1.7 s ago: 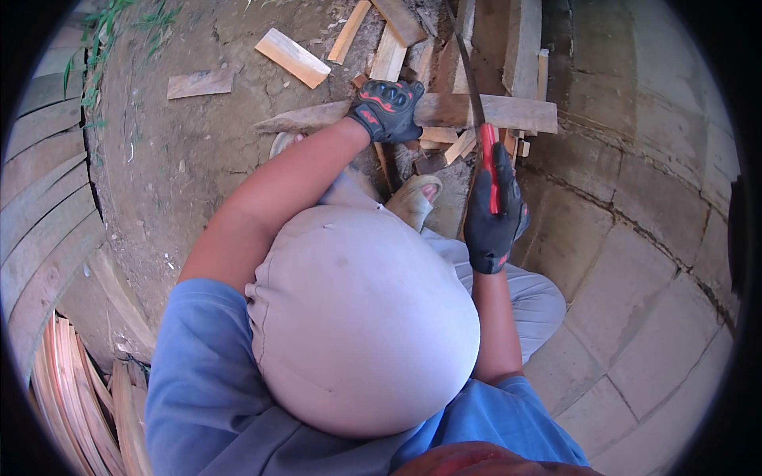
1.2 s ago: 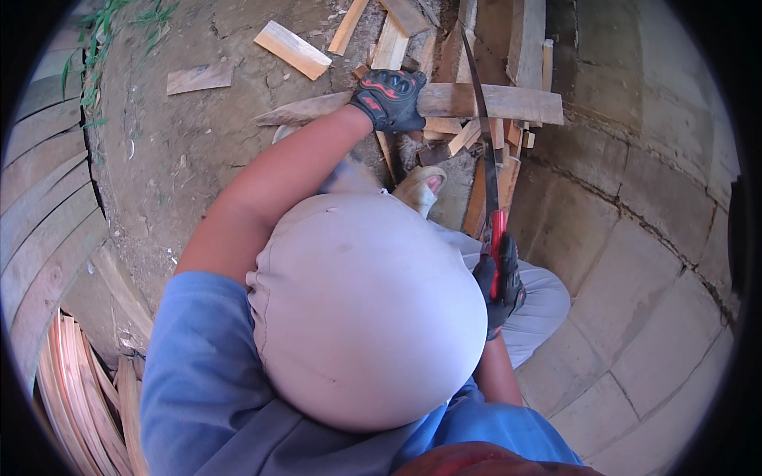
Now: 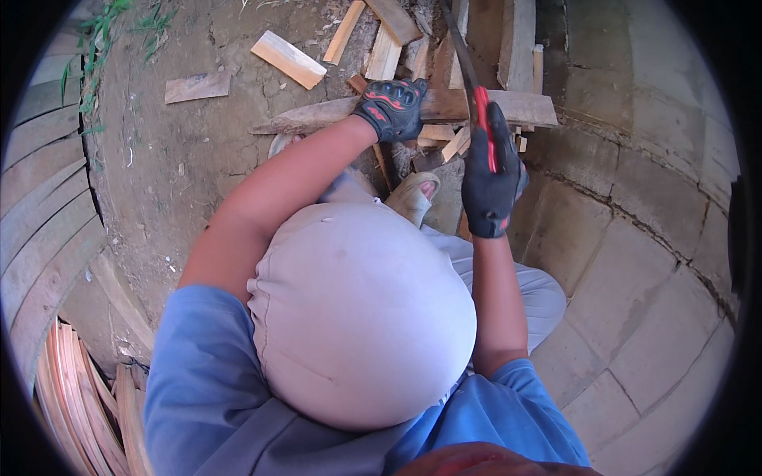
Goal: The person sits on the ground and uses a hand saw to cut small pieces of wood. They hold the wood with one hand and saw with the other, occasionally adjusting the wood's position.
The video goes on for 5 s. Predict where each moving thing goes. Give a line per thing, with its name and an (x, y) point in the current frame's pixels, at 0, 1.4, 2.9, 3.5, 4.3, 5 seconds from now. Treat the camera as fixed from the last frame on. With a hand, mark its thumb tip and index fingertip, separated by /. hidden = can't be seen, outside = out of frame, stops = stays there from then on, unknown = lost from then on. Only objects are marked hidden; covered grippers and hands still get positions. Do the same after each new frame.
hand saw with red handle: (477, 89) (477, 91) (477, 156) (476, 93) (480, 228) (484, 240)
right hand: (479, 136)/(489, 110) (476, 141)/(490, 114) (469, 218)/(489, 186) (474, 149)/(486, 121) (474, 287)/(488, 261) (477, 299)/(491, 274)

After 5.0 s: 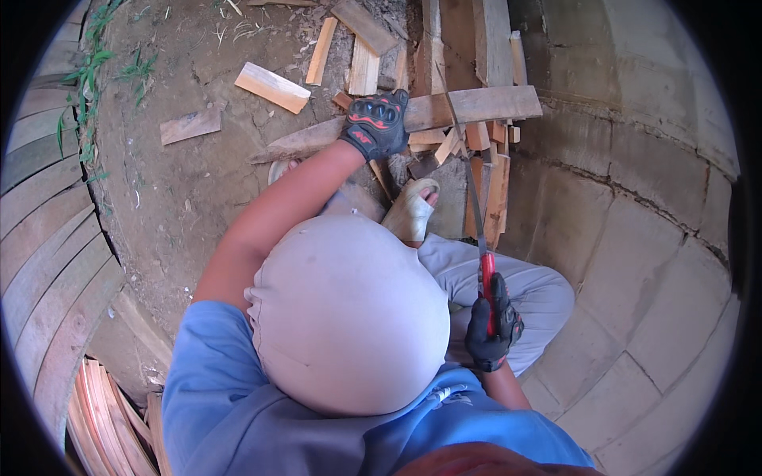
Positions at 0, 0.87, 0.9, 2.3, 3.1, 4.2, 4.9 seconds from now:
hand saw with red handle: (483, 242) (459, 108) (458, 93) (488, 236) (486, 222) (476, 152) (456, 98)
left hand: (406, 135)/(398, 106) (408, 135)/(399, 105) (408, 134)/(400, 105) (412, 123)/(408, 104) (413, 125)/(406, 103) (415, 117)/(408, 105) (412, 119)/(405, 105)
right hand: (482, 300)/(494, 274) (469, 160)/(477, 132) (465, 137)/(472, 110) (489, 292)/(502, 266) (488, 282)/(500, 252) (486, 206)/(497, 178) (469, 142)/(476, 114)

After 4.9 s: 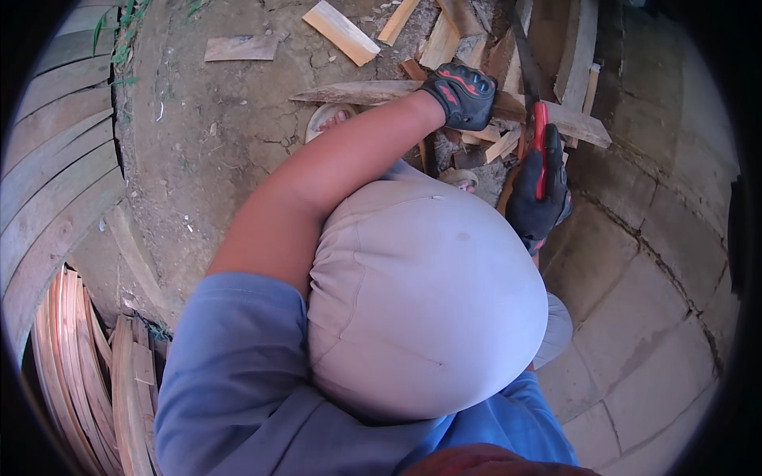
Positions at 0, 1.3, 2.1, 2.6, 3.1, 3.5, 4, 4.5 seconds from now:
hand saw with red handle: (537, 104) (535, 204) (535, 73) (532, 275) (530, 69) (538, 164) (537, 178) (531, 76)
right hand: (536, 151)/(550, 126) (522, 258)/(542, 236) (534, 116)/(550, 93) (513, 342)/(534, 321) (533, 107)/(543, 86) (530, 221)/(546, 193) (529, 236)/(547, 208) (532, 119)/(541, 98)

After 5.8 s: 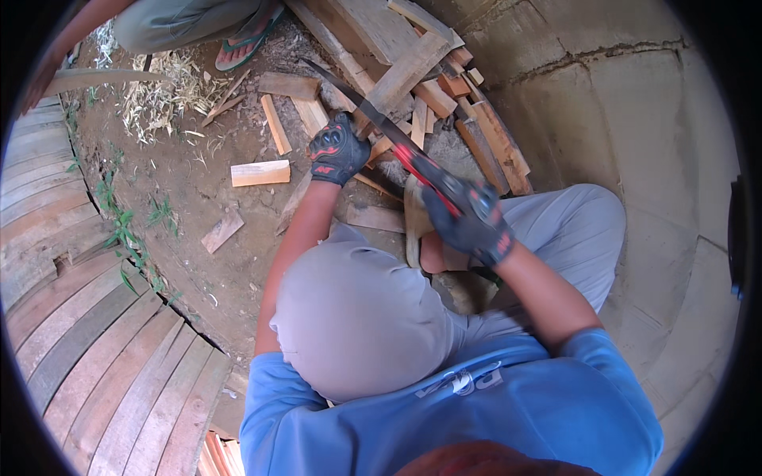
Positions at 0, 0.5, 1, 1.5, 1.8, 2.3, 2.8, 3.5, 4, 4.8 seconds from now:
hand saw with red handle: (399, 143) (395, 142) (345, 98) (439, 187) (393, 141) (341, 95) (444, 184) (386, 129) stops
left hand: (363, 140)/(349, 129) (360, 137)/(342, 121) (367, 142)/(353, 131) (363, 140)/(347, 127) (365, 135)/(346, 125) (367, 138)/(353, 126) (365, 140)/(348, 124) (373, 146)/(345, 119) (386, 141)/(352, 124) (387, 136)/(355, 124)
right hand: (437, 202)/(425, 188) (426, 206)/(415, 183) (370, 142)/(364, 122) (471, 244)/(462, 219) (427, 195)/(419, 172) (364, 127)/(351, 102) (481, 243)/(469, 209) (424, 171)/(406, 139) (421, 166)/(408, 132) (429, 161)/(413, 131)

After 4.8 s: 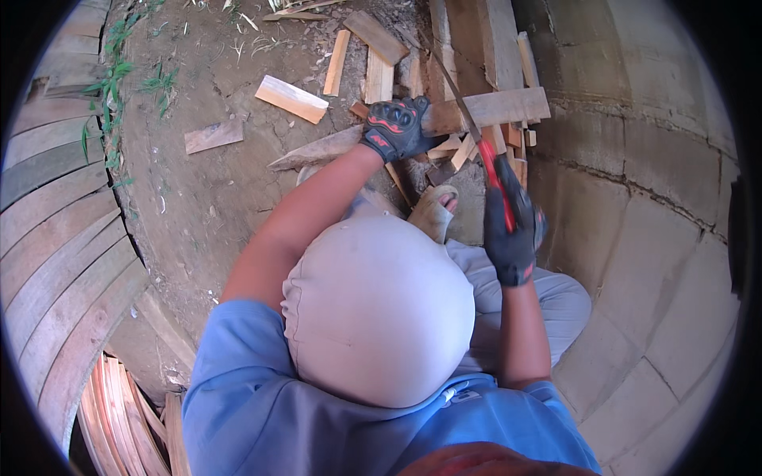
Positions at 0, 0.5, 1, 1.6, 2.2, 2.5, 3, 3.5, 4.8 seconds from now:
hand saw with red handle: (481, 142) (502, 227) (459, 92) (458, 90) (496, 225) (451, 80) (502, 242) (480, 156) (470, 133)
right hand: (493, 191)/(499, 159) (504, 285)/(513, 256) (471, 136)/(475, 108) (467, 131)/(472, 105) (503, 283)/(512, 254) (465, 112)/(468, 88) (508, 302)/(518, 273) (487, 210)/(494, 179) (483, 182)/(489, 149)

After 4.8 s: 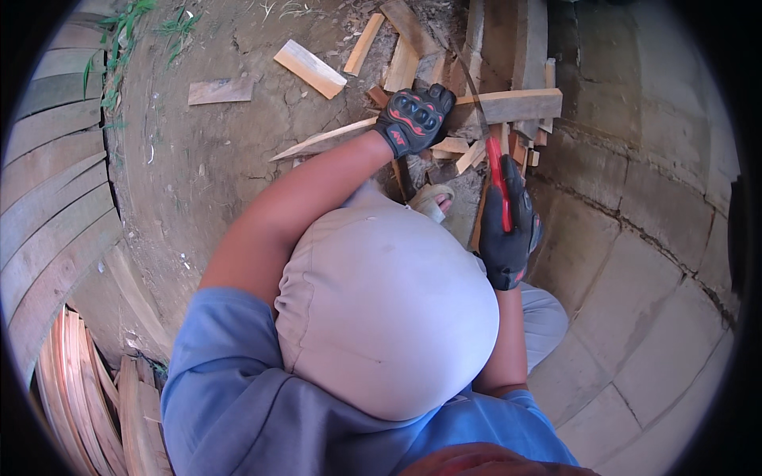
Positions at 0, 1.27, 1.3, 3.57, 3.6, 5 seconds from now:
hand saw with red handle: (491, 139) (509, 215) (508, 223) (503, 175) (502, 170) (480, 88)
left hand: (445, 131)/(441, 101) (442, 135)/(435, 107) (443, 140)/(437, 112) (450, 143)/(445, 118) (450, 144)/(444, 119) (447, 139)/(443, 113)
right hand: (494, 189)/(506, 158) (513, 273)/(525, 242) (510, 281)/(520, 252) (509, 233)/(517, 205) (510, 228)/(519, 199) (480, 132)/(491, 107)

